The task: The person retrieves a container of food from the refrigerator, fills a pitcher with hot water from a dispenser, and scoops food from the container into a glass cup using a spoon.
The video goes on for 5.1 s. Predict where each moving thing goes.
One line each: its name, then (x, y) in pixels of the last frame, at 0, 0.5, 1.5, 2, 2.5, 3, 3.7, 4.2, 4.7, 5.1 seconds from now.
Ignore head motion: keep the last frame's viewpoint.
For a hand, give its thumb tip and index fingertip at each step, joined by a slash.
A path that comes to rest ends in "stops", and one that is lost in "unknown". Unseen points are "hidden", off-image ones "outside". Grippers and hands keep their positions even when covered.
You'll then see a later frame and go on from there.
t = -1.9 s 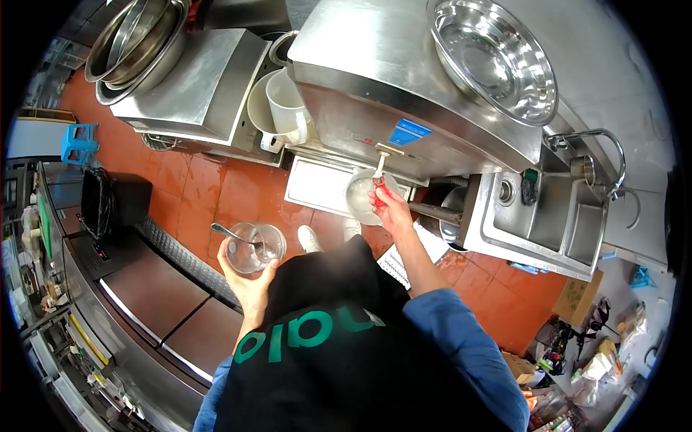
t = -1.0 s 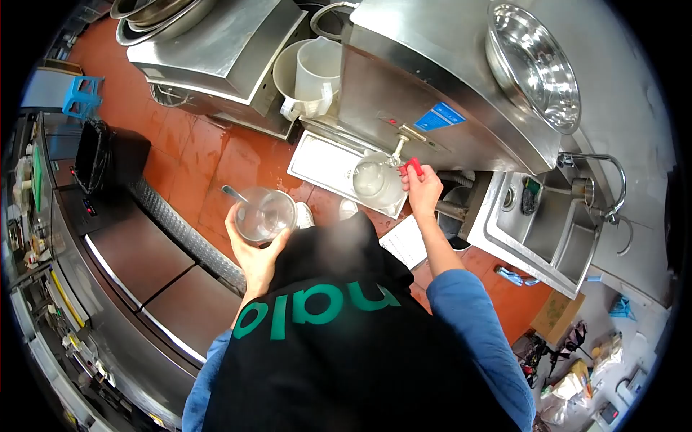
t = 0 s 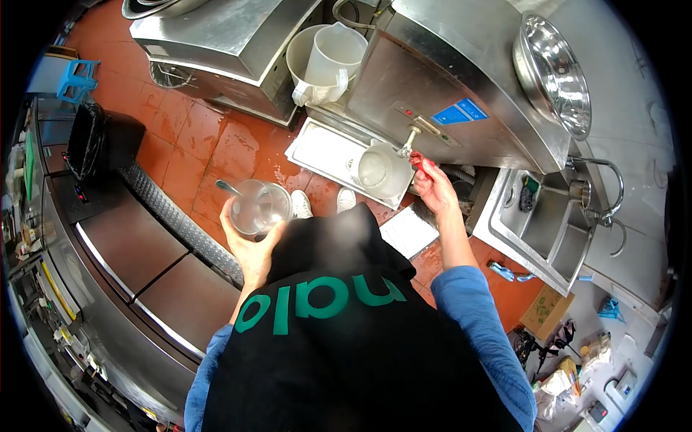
glass cup with metal spoon: (261, 207) (267, 205) (490, 21) stops
red tap handle: (421, 161) (426, 164) (424, 142) (416, 137) (412, 135) (414, 136) (418, 140) (411, 138) (411, 140) (417, 140)
left hand: (284, 222)/(237, 198) (295, 221)/(246, 190) (392, 114)/(383, 96) (403, 163)/(394, 164) (404, 158)/(396, 159) (404, 158)/(395, 159) (367, 154)/(367, 148) (406, 138)/(411, 131) (400, 133)/(410, 132) (402, 132)/(414, 134)
right hand: (424, 161)/(415, 156) (428, 165)/(414, 158) (419, 140)/(422, 144) (409, 134)/(419, 139) (408, 132)/(418, 135) (409, 132)/(419, 138) (408, 135)/(417, 142) (411, 150)/(419, 143) (408, 162)/(408, 167) (411, 164)/(412, 166)

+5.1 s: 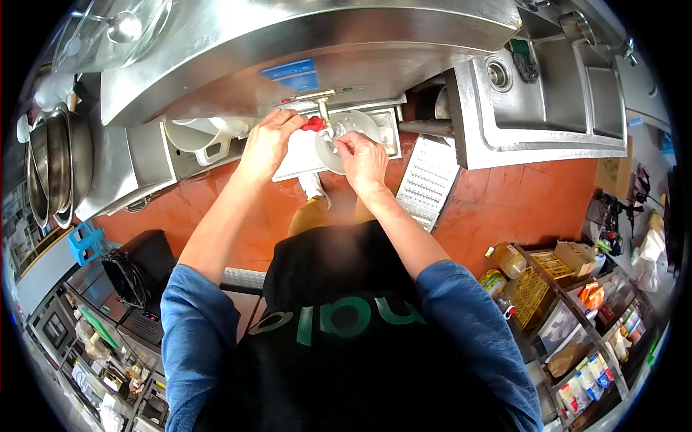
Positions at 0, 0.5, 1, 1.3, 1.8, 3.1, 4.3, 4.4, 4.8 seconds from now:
red tap handle: (313, 124) (315, 127) (311, 123) (309, 123) (305, 122) (329, 155) (328, 146) (327, 146) (323, 139)
left hand: (288, 133)/(304, 122) (293, 130)/(307, 120) (286, 129)/(303, 118) (285, 128)/(301, 118) (288, 131)/(301, 120) (322, 170)/(331, 155) (330, 149)/(324, 135) (330, 148)/(325, 140) (333, 157)/(327, 148)
right hand: (337, 143)/(342, 144) (333, 146)/(337, 144) (331, 142)/(339, 142) (330, 140)/(343, 141) (344, 156)/(355, 157) (333, 149)/(325, 158) (327, 140)/(324, 151) (327, 140)/(324, 151) (330, 134)/(330, 142)

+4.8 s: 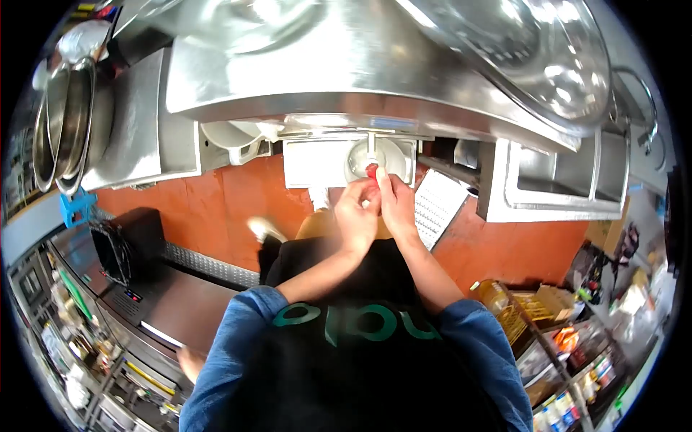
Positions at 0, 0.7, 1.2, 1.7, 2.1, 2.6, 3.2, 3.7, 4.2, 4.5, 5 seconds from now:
red tap handle: (372, 173) (377, 174) (372, 170) (379, 171) (382, 179) (414, 211) (422, 217) (426, 228) (388, 185) (389, 178) (380, 173)
left hand: (379, 192)/(375, 182) (377, 197)/(370, 186) (358, 188)/(361, 180) (353, 193)/(353, 190) (347, 196)/(344, 194) (369, 176)/(367, 161) (363, 170)/(363, 163) (359, 196)/(343, 194) (308, 268)/(308, 262) (268, 265)/(268, 260) (245, 265)/(247, 262)
right hand: (381, 171)/(375, 175) (371, 172)/(384, 176) (363, 178)/(378, 177) (369, 170)/(385, 177) (374, 180)/(386, 181) (408, 210)/(410, 208) (418, 216)/(419, 218) (421, 226)/(419, 225) (385, 186)/(390, 186) (382, 174)/(383, 178) (373, 175)/(388, 175)

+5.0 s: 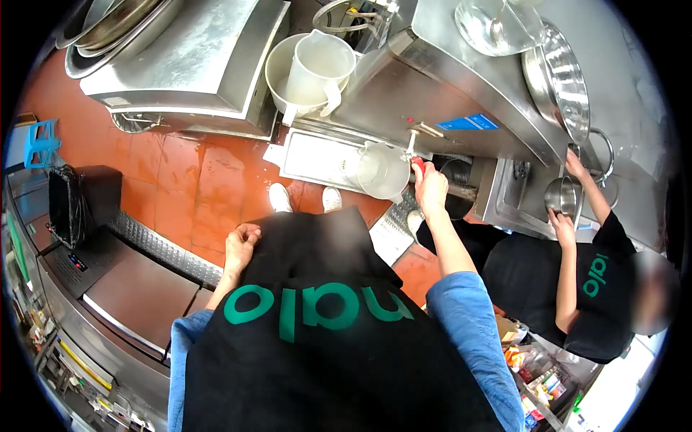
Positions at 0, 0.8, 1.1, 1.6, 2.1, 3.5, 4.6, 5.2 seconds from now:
red tap handle: (418, 165) (419, 160) (418, 160) (420, 144) (419, 142) (417, 139) (430, 154) (420, 144)
left hand: (256, 232)/(257, 229) (274, 226)/(272, 224) (272, 228)/(270, 225) (264, 234)/(265, 234) (273, 233)/(273, 231) unknown
right hand: (414, 165)/(423, 169) (412, 160)/(423, 166) (412, 162)/(424, 167) (415, 153)/(423, 146) (412, 147)/(424, 142) (411, 140)/(418, 145) (433, 150)/(432, 158) (420, 143)/(421, 150)

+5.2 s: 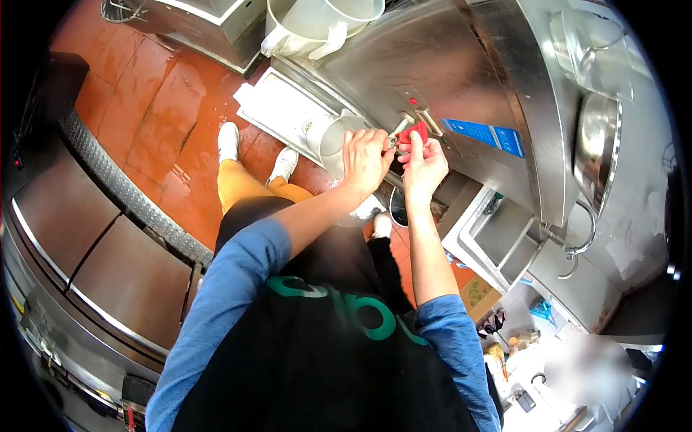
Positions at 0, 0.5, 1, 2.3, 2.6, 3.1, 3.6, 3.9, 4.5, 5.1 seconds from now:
red tap handle: (413, 134) (414, 130) (413, 128) (409, 128) (411, 127) (410, 130) (401, 124) (405, 189) (566, 257) (482, 229)
left hand: (390, 153)/(384, 149) (390, 152)/(386, 151) (389, 152)/(385, 151) (386, 153)/(381, 151) (386, 154)/(381, 151) (385, 153)/(381, 148) (379, 158)/(365, 161) (299, 200)/(298, 199) unknown
right hand: (414, 133)/(411, 142) (410, 128)/(408, 138) (409, 127)/(411, 137) (406, 126)/(401, 139) (408, 122)/(408, 138) (407, 129)/(403, 139) (395, 131)/(398, 128) (405, 194)/(410, 188) (565, 275)/(571, 267) (487, 250)/(503, 241)

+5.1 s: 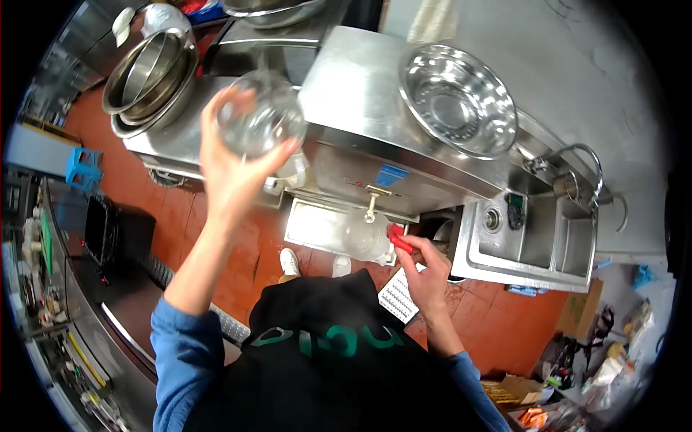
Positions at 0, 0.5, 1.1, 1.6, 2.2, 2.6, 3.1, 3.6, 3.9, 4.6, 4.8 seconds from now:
glass cup with metal spoon: (261, 117) (171, 276) (107, 291) (92, 270) (134, 269) (220, 269) (203, 273) (179, 276) (193, 286) (418, 335) (444, 372)
red tap handle: (399, 238) (349, 96) (349, 96) (349, 96) (349, 96) (349, 96) (349, 96) (349, 96) (349, 96) hidden hidden
shiny steel bowl: (458, 102) (458, 102) (469, 83) (197, 150) (272, 296) (312, 282) (209, 227) (155, 252) (143, 286) outside outside
left hand: (297, 146)/(237, 92) (183, 287)/(151, 265) (111, 299)/(95, 282) (95, 278)/(83, 259) (141, 287)/(122, 251) (218, 295)/(207, 247) (202, 299)/(185, 247) (180, 299)/(159, 251) (194, 308)/(178, 262) (409, 358)/(435, 334) (430, 388)/(460, 374)
right hand: (401, 248)/(407, 235) (353, 131)/(367, 118) (489, 137)/(484, 138) (190, 184)/(200, 178) (291, 330)/(301, 316) (345, 338)/(354, 313) (214, 272)/(215, 247) (164, 305)/(136, 279) (171, 356)/(132, 341) outside outside

